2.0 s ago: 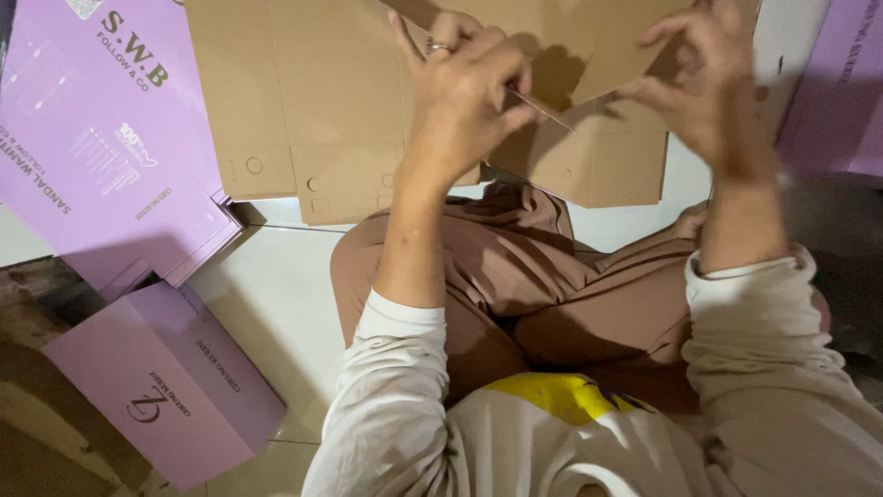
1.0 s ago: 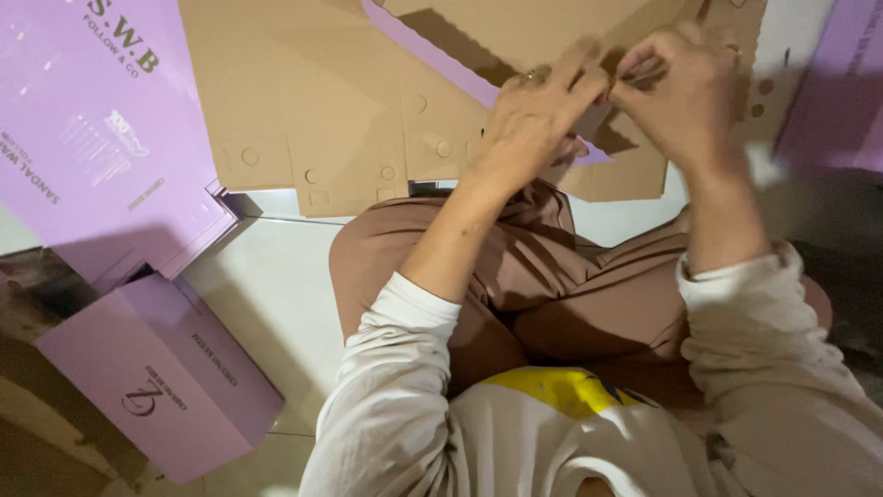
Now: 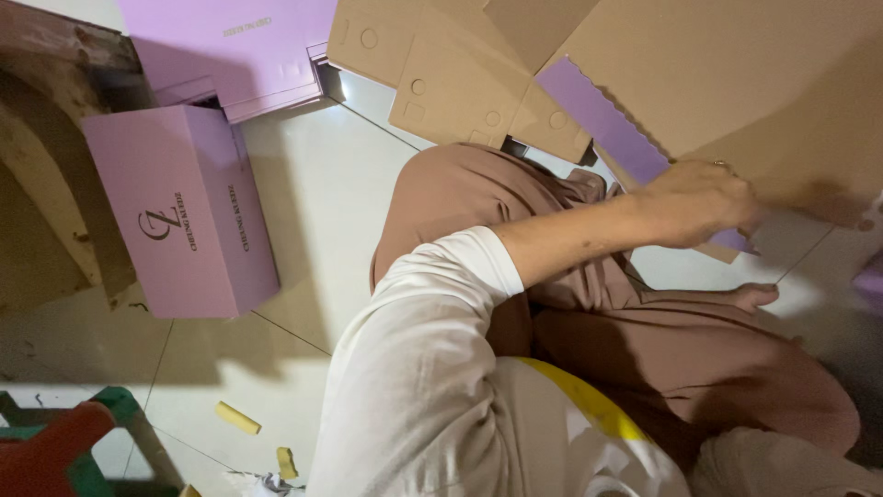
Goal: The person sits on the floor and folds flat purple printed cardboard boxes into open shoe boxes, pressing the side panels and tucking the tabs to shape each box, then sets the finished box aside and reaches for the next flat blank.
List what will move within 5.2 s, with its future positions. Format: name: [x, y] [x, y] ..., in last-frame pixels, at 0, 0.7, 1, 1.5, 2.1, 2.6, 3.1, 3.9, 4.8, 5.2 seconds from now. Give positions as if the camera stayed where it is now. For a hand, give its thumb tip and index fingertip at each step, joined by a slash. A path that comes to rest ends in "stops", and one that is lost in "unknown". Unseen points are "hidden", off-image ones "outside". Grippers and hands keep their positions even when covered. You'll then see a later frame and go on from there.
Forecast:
purple and brown cardboard shoe box blank: [717, 97] [682, 80] [678, 48] [629, 46] [600, 41] [603, 37] [613, 39] [624, 55] [673, 93] [713, 133]
left hand: [733, 222]/[751, 224] [680, 176]/[718, 160] [625, 176]/[697, 89] [696, 141]/[692, 115] [685, 108]/[702, 91] [688, 98]/[719, 71] [613, 88]/[657, 38] outside [570, 53]/[586, 6] [549, 158]/[597, 111]
right hand: [776, 201]/[816, 174] [740, 174]/[771, 143] [735, 132]/[766, 141] [733, 143]/[750, 147] [700, 142]/[777, 99] [714, 124]/[763, 96] [669, 145]/[765, 85] [702, 141]/[763, 114] [612, 212]/[590, 179] [705, 240]/[670, 219]

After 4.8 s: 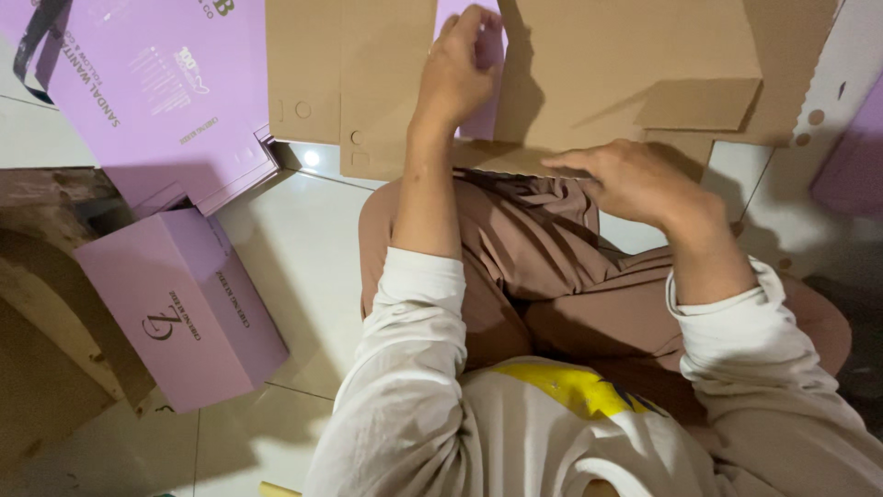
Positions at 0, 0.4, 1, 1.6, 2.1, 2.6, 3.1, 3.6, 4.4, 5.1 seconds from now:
purple and brown cardboard shoe box blank: [593, 69] [641, 92] [667, 89] [671, 65] [674, 54] [675, 49] [663, 51] [655, 36] [618, 33] [534, 19]
left hand: [494, 63]/[494, 21] [503, 157]/[531, 104] [558, 126]/[534, 65] [599, 86]/[576, 50] [598, 92]/[580, 61] [584, 56]/[596, 51] [573, 60]/[594, 55] [606, 59]/[590, 24] [507, 33]/outside [620, 110]/[634, 26]
right hand: [576, 188]/[547, 165] [672, 189]/[634, 179] [713, 217]/[689, 170] [668, 146]/[653, 124] [680, 123]/[675, 104] [701, 113]/[703, 103] [714, 71]/[704, 64] [660, 70]/outside [679, 82]/[722, 51] [504, 203]/[483, 166]

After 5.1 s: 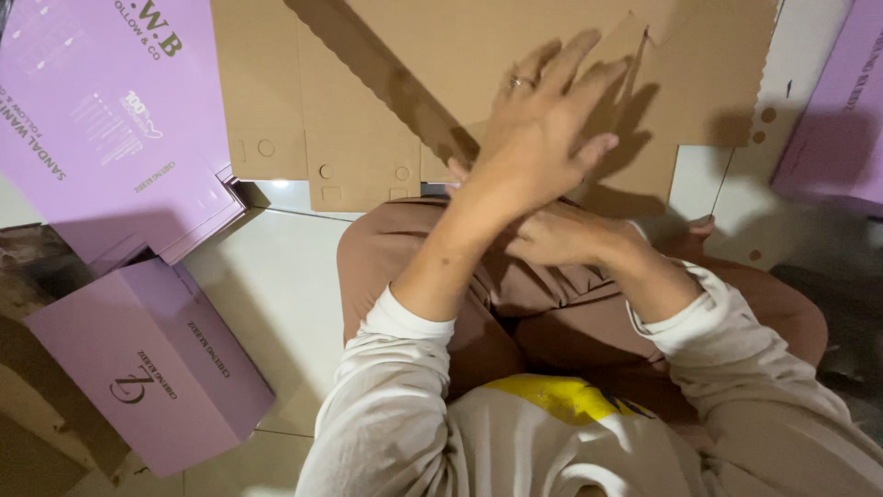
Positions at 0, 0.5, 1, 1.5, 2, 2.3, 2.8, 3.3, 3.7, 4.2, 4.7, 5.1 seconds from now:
purple and brown cardboard shoe box blank: [510, 55] [505, 67] [542, 40] [559, 60] [486, 73] [439, 77] [452, 94] [452, 91] [520, 61] [605, 25] [646, 64] [691, 91]
left hand: [603, 139]/[612, 61] [571, 142]/[596, 123] [508, 68]/[529, 47] [520, 120]/[523, 107] [342, 112]/[376, 66] [510, 143]/[540, 71] [503, 124]/[506, 85] [497, 126]/[492, 65] [506, 77]/[501, 29] [562, 67]/[542, 45] [472, 20]/[462, 8] [462, 21]/[452, 3]
right hand: [495, 235]/[470, 199] [659, 158]/[650, 120] [672, 94]/[721, 15] [731, 55]/[776, 6] [602, 117]/[627, 92] [565, 114]/[548, 79] [554, 142]/[583, 94] [560, 239]/[565, 133] [577, 196]/[571, 144] [619, 72]/[616, 76] [709, 105]/[696, 43] outside

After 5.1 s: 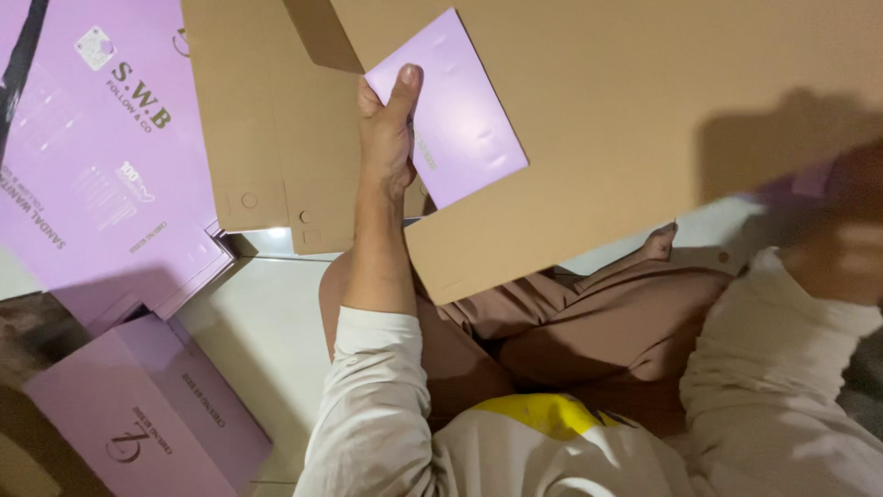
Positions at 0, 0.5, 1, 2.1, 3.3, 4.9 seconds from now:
purple and brown cardboard shoe box blank: [621, 110] [627, 126] [614, 130] [630, 147] [611, 155] [567, 132]
left hand: [412, 71]/[404, 56] [430, 87]/[425, 70] [422, 104]/[420, 88] [442, 117]/[444, 100] [467, 117]/[459, 97] [436, 120]/[434, 71]
right hand: [815, 133]/[822, 88] [807, 106]/[813, 68] [800, 104]/[811, 69] [805, 106]/[804, 67] [766, 68]/[720, 55] [682, 96]/[673, 95]

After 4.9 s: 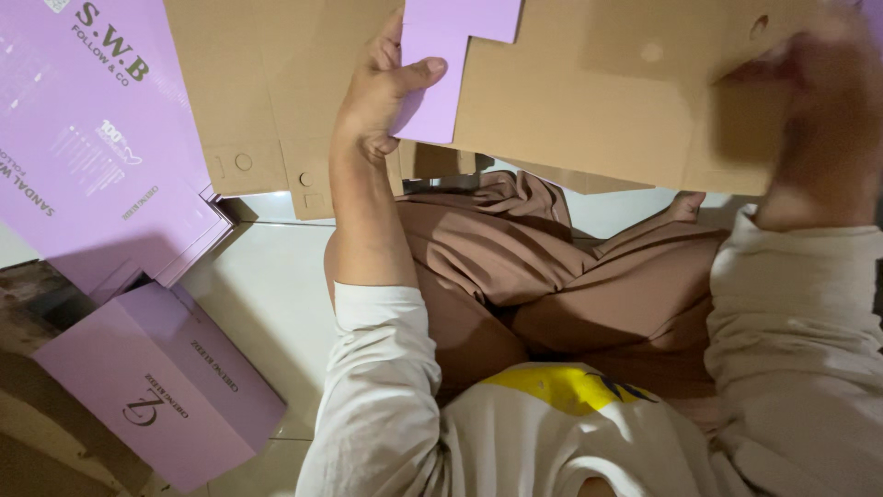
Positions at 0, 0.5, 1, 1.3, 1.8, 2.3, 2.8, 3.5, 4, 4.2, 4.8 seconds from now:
purple and brown cardboard shoe box blank: [593, 76] [551, 87] [532, 92] [544, 79] [545, 84] [541, 95] [542, 92] [541, 85] [536, 92] stops
left hand: [445, 65]/[442, 5] [440, 50]/[416, 22] [450, 51]/[451, 13] [484, 170]/[523, 88] [474, 155]/[526, 83] [484, 138]/[524, 90] [487, 157]/[528, 94] [535, 149]/[504, 137] [524, 96]/[529, 81] [506, 95]/[518, 75] [452, 106]/[471, 53]
right hand: [732, 29]/[720, 29] [656, 98]/[684, 42] [564, 189]/[577, 79] [542, 193]/[533, 102] [546, 186]/[535, 101] [543, 187]/[537, 96] [540, 191]/[542, 98] [588, 151]/[567, 131] [576, 112]/[580, 111] [566, 104]/[581, 100] [582, 132]/[606, 100]

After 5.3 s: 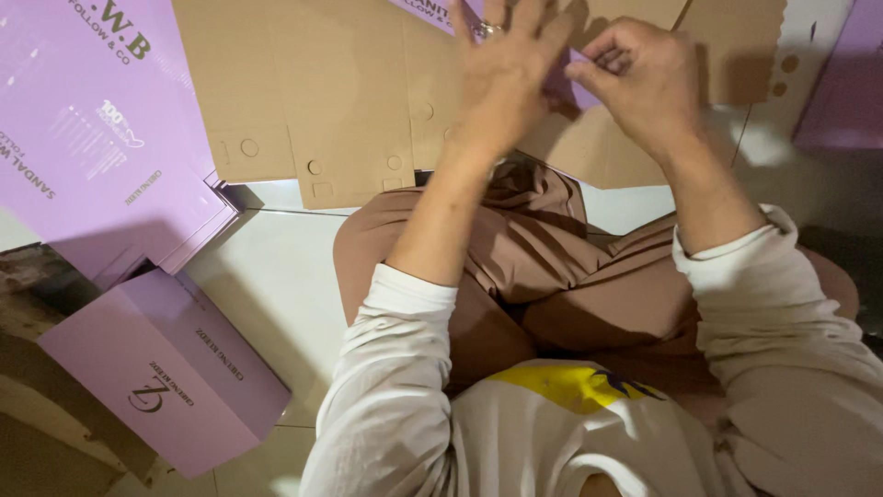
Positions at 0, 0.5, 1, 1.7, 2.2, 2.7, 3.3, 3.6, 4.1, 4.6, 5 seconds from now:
purple and brown cardboard shoe box blank: [586, 34] [596, 41] [594, 21] [567, 5] [605, 21] [607, 29] [600, 42] [606, 49] stops
left hand: [551, 90]/[559, 12] [572, 88]/[539, 56] [559, 78]/[506, 66] [496, 22]/[473, 64] [584, 45]/[554, 51] [572, 55]/[556, 62] [557, 56]/[546, 56] [554, 53]/[539, 46] [555, 45]/[546, 40] [547, 49]/[541, 35] [564, 65]/[563, 37]
right hand: [582, 72]/[597, 59] [653, 63]/[656, 12] [660, 16]/outside outside/[761, 7] [619, 54]/[630, 33] [585, 80]/[627, 54] [569, 81]/[561, 84] [576, 97]/[570, 106] [572, 93]/[573, 101] [572, 94]/[570, 99] [571, 101]/[562, 102]

